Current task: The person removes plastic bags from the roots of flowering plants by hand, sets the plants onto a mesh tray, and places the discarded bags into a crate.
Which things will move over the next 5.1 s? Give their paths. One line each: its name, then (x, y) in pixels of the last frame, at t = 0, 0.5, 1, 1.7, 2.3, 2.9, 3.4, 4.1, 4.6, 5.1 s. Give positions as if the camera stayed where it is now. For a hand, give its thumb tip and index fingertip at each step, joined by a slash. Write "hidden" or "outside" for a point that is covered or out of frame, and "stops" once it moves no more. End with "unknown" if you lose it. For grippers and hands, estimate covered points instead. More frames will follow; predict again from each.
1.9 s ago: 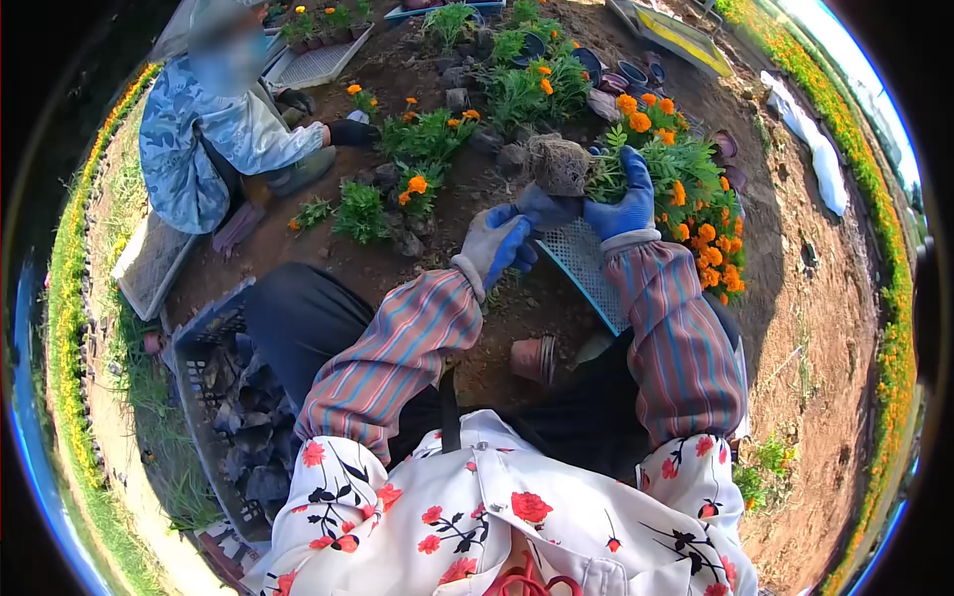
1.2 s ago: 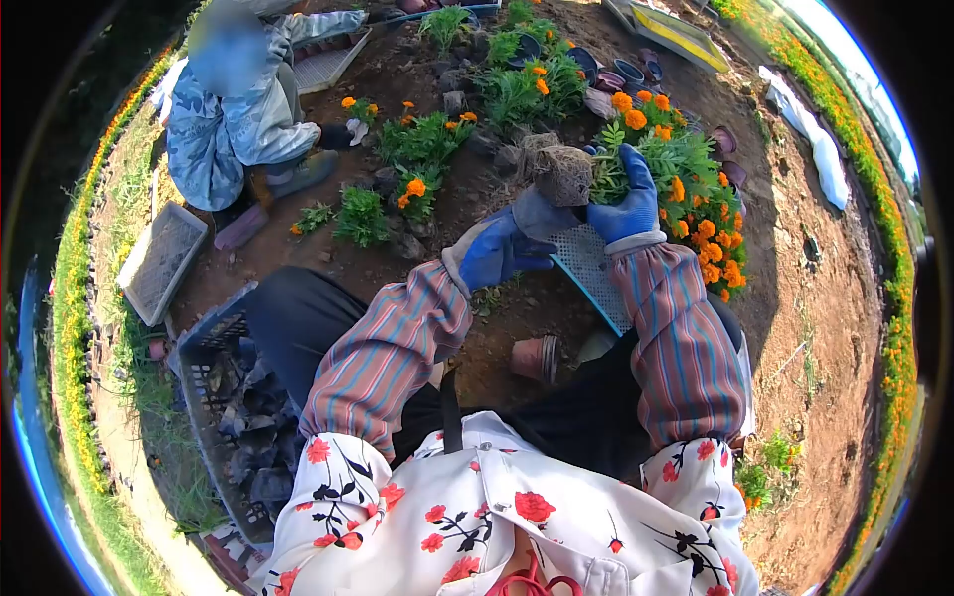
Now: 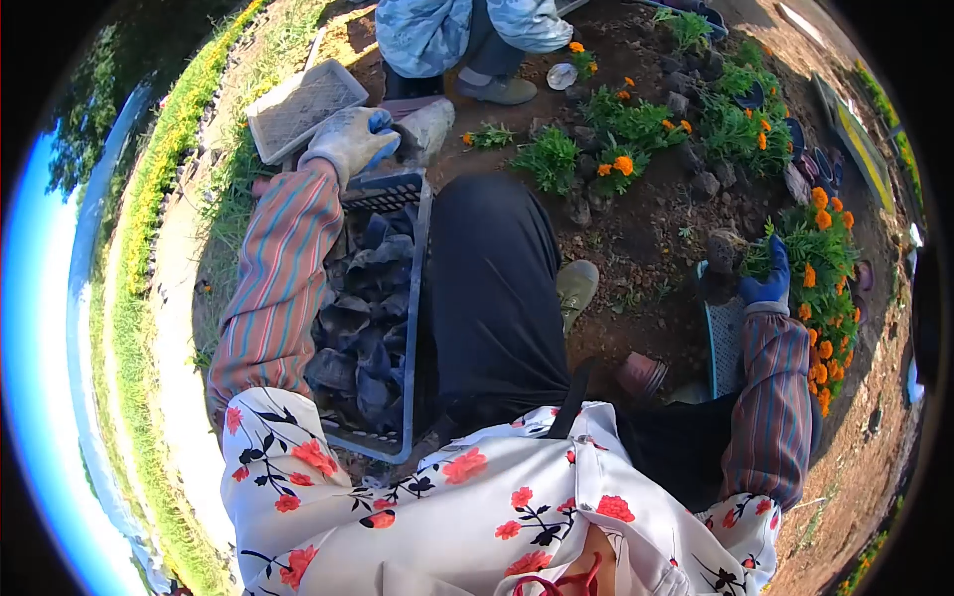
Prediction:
marigold bunch with root balls: (768, 256) (714, 226) (674, 155) (644, 155) (651, 142) (661, 163) (675, 165) (684, 164) stops
orange marigold bunch: hidden hidden hidden hidden hidden hidden hidden hidden (798, 307) (774, 273)
left hand: (393, 139)/(383, 133) (420, 271)/(409, 260) (409, 285)/(403, 280) (408, 283)/(401, 276) (395, 283)/(389, 273) (518, 132)/(526, 119) (623, 221)/(624, 202) (641, 219)/(636, 202) (628, 205)/(629, 200) (691, 198)/(710, 186)
right hand: (749, 257)/(766, 234) (679, 238)/(684, 220) (654, 197)/(653, 163) (631, 190)/(620, 180) (626, 168)/(634, 180) (633, 182)/(641, 189) (642, 197)/(651, 203) (724, 299)/(726, 298) (770, 289)/(788, 313) (769, 279)/(784, 288)

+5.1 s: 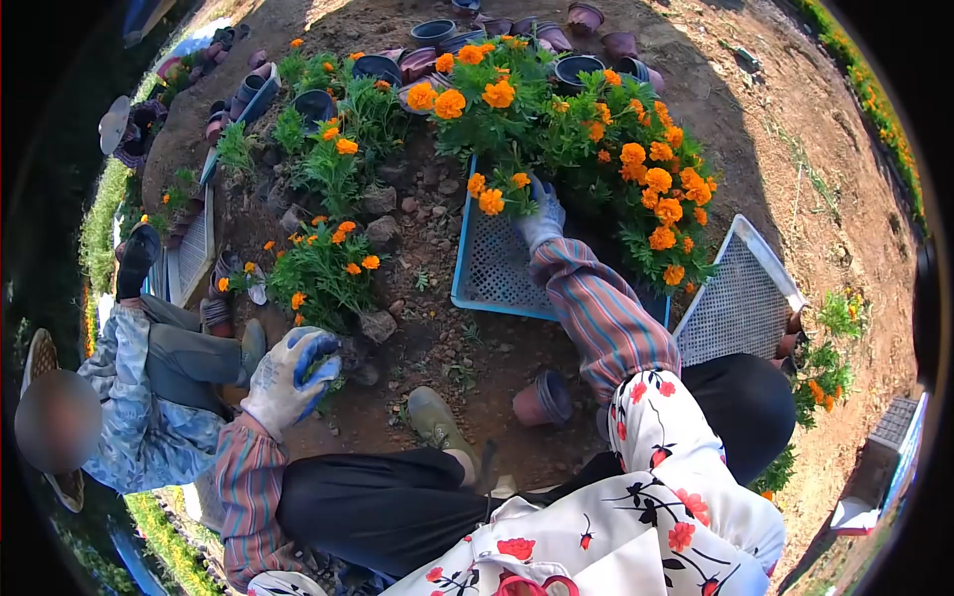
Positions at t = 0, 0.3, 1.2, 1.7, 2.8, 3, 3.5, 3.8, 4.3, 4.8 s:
orange marigold bunch: (504, 188) (539, 182) (548, 213) (630, 159) (782, 146) (743, 141) (650, 164) (627, 167) (613, 137) (496, 242)
crumpled black plastic bags: hidden hidden (427, 328) hidden (455, 264) (491, 312) (496, 379) (482, 366) (406, 386) (439, 386)
black plastic nursery bag: hidden hidden (502, 406) hidden hidden (632, 259) (519, 275) (503, 269) (425, 277) hidden
left hand: (327, 377)/(324, 337) (384, 439)/(380, 390) (372, 331)/(453, 285) (512, 266)/(546, 236) (433, 300)/(445, 286) (454, 312)/(470, 262) (472, 307)/(499, 282) (457, 292)/(476, 283) (393, 324)/(398, 314) (443, 372)/(406, 298)
right hand: (506, 202)/(530, 177) (517, 196)/(531, 190) (506, 305)/(462, 258) (563, 275)/(546, 261) (793, 129)/(758, 123) (752, 117)/(729, 100) (631, 132)/(599, 119) (605, 128)/(580, 121) (570, 131)/(566, 130) (450, 298)/(430, 307)

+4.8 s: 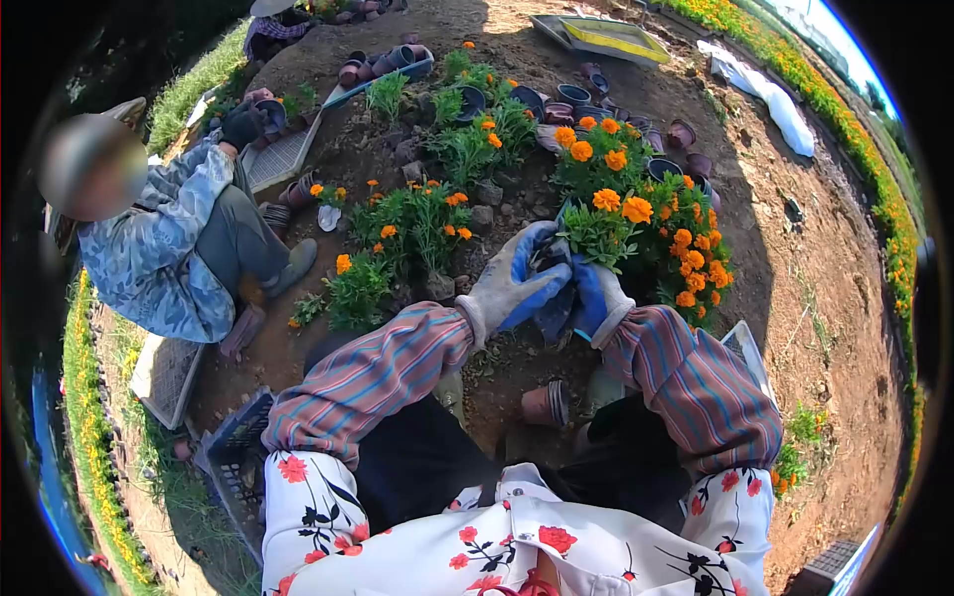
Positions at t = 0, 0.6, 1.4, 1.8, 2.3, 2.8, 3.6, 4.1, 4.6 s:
orange marigold bunch: (601, 235) (586, 256) (472, 148) stops
crumpled black plastic bags: (552, 291) (340, 213) (325, 247) (369, 236) (439, 225) (454, 287) (458, 301) (461, 310) (366, 258)
leafy green marigold plant: hidden hidden hidden (582, 234) (582, 234) (592, 172) (583, 198) (564, 224) (553, 202)
black plastic nursery bag: hidden hidden hidden hidden hidden (532, 193) (517, 226) (498, 237) (385, 180)
left hand: (566, 276)/(557, 227) (314, 192)/(328, 179) (309, 207)/(319, 186) (369, 182)/(380, 177) (429, 170)/(448, 196) (496, 236)/(486, 210) (489, 253)/(477, 245) (482, 254)/(469, 247) (352, 203)/(358, 201)
right hand: (564, 252)/(548, 253) (559, 274)/(557, 274) (463, 137)/(466, 126) (572, 269)/(579, 271) (585, 242)/(597, 235) (566, 179)/(548, 181) (557, 220)/(541, 213) (525, 238)/(512, 231) (523, 213)/(511, 207)

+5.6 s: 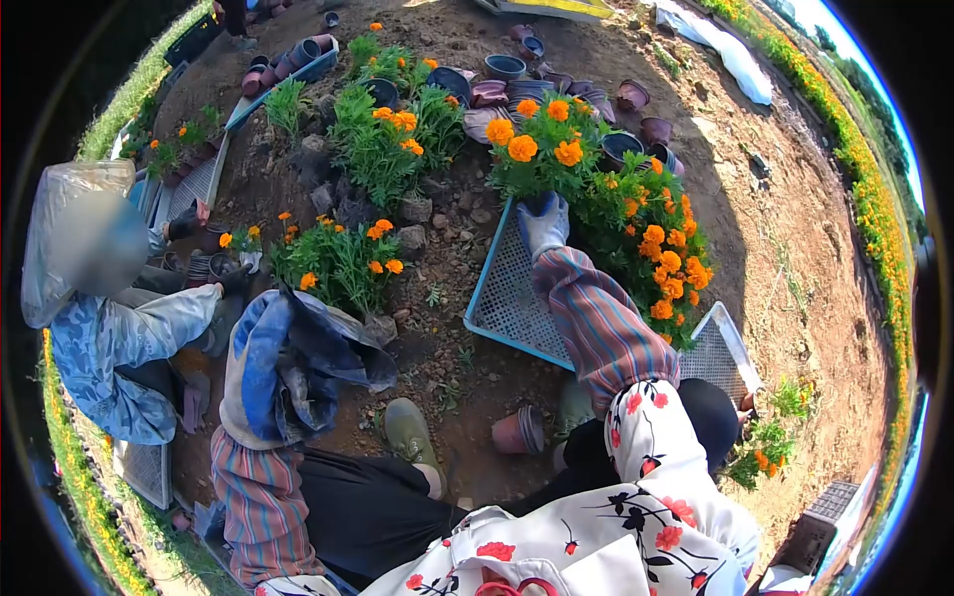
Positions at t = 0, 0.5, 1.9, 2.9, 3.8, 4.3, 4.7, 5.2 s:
crumpled black plastic bags: (313, 372) (347, 347) (423, 392) (421, 418) (275, 420) (234, 438) (236, 407) (314, 385)
orange marigold plant: (540, 153) (557, 141) (612, 371) (571, 298) (530, 300) (335, 365) (322, 339) (321, 344)
black plastic nursery bag: hidden hidden (495, 285) (486, 266) (248, 322) (200, 360) (234, 323) (341, 315)
left hand: (307, 330)/(312, 314) (344, 295)/(340, 287) (437, 311)/(440, 297) (444, 341)/(424, 326) (231, 362)/(237, 354) (181, 398)/(186, 369) (191, 355)/(194, 316) (294, 344)/(310, 317)
right hand: (517, 205)/(544, 195) (515, 173)/(540, 166) (530, 229)/(491, 239) (526, 212)/(492, 217) (515, 235)/(486, 240) (369, 377)/(377, 365) (365, 347)/(366, 353) (593, 320)/(597, 319)

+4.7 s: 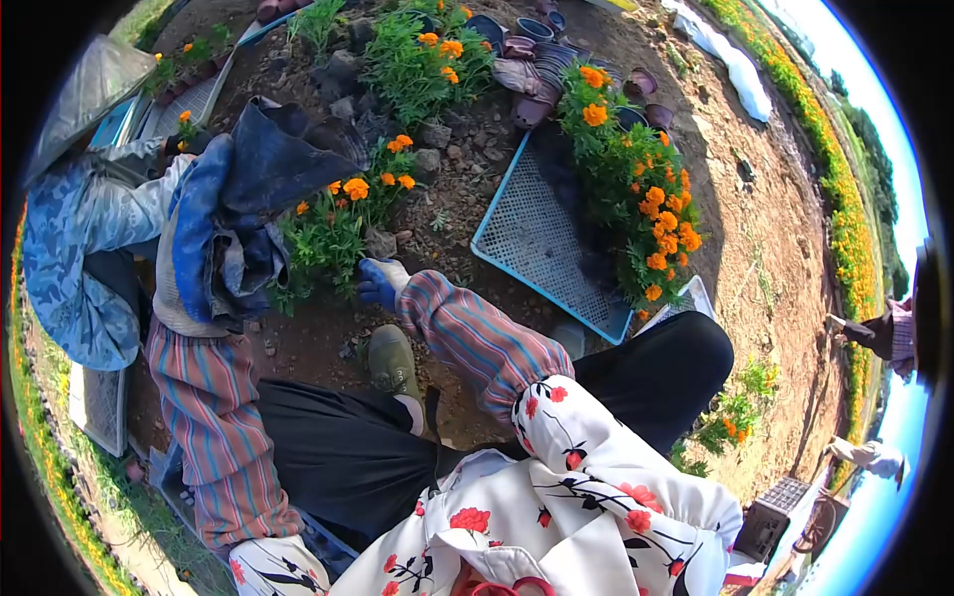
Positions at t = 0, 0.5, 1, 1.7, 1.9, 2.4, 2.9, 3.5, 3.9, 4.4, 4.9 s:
crumpled black plastic bags: (250, 261) (371, 207) (454, 258) (473, 316) (514, 336) (493, 300) (466, 306) (497, 298) (486, 308) (487, 311) (498, 297)
black plastic nursery bag: (280, 156) (441, 140) (515, 253) hidden hidden hidden hidden hidden hidden hidden hidden
orange marigold bunch with root balls: hidden (648, 264) (649, 247) (667, 227) (708, 205) (660, 149) (662, 152) (618, 149) (610, 159) (607, 157) (600, 152)
black plastic nursery bag: hidden hidden hidden (589, 259) (605, 254) (561, 209) (526, 251) (540, 284) (538, 271) (546, 273) hidden
black plastic nursery bag: hidden hidden hidden hidden hidden hidden (581, 181) (530, 178) (526, 187) (543, 197) (526, 193)
left hand: (216, 184)/(232, 144) (385, 154)/(411, 133) (503, 183)/(513, 157) (546, 247)/(537, 240) (583, 267)/(584, 262) (548, 208)/(552, 199) (514, 242)/(512, 235) (550, 206)/(561, 202) (550, 213)/(553, 218) (538, 220)/(541, 229) (528, 214)/(525, 224)
right hand: (364, 261)/(363, 269) (590, 262)/(592, 265) (616, 252)/(637, 249) (631, 229)/(628, 220) (649, 229)/(654, 189) (626, 148)/(612, 134) (664, 131)/(656, 116) (632, 123)/(606, 112) (625, 132)/(588, 124) (600, 143)/(580, 136) (605, 129)/(568, 128)

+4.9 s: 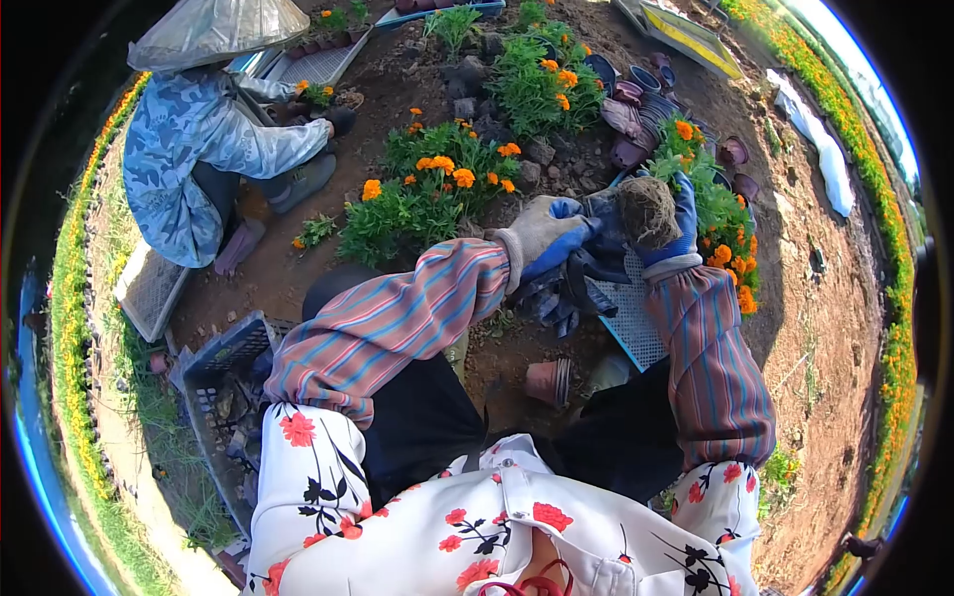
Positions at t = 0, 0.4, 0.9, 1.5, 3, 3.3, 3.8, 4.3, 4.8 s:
crumpled black plastic bags: (559, 295) (539, 289) (263, 232) (235, 419) hidden hidden hidden hidden hidden
orange marigold bunch with root balls: (671, 191) (688, 184) (558, 137) (384, 136) hidden hidden hidden hidden hidden
black plastic nursery bag: (604, 213) (589, 205) (215, 150) (207, 402) hidden hidden hidden hidden hidden
orange marigolds in black bags: hidden hidden hidden hidden (700, 277) (692, 266) (714, 293) (718, 165) (680, 151)
left hand: (600, 224)/(596, 234) (563, 222)/(558, 229) (211, 199)/(223, 191) (217, 431)/(207, 431) (541, 185)/(549, 158) (622, 251)/(642, 225) (628, 254)/(640, 221) (677, 221)/(639, 150) (633, 182)/(612, 145)
right hand: (680, 173)/(649, 166) (704, 175)/(684, 160) (535, 159)/(533, 135) (388, 103)/(384, 111) (675, 300)/(705, 297) (673, 287)/(703, 288) (693, 292)/(694, 288) (723, 151)/(705, 134) (687, 136)/(671, 121)

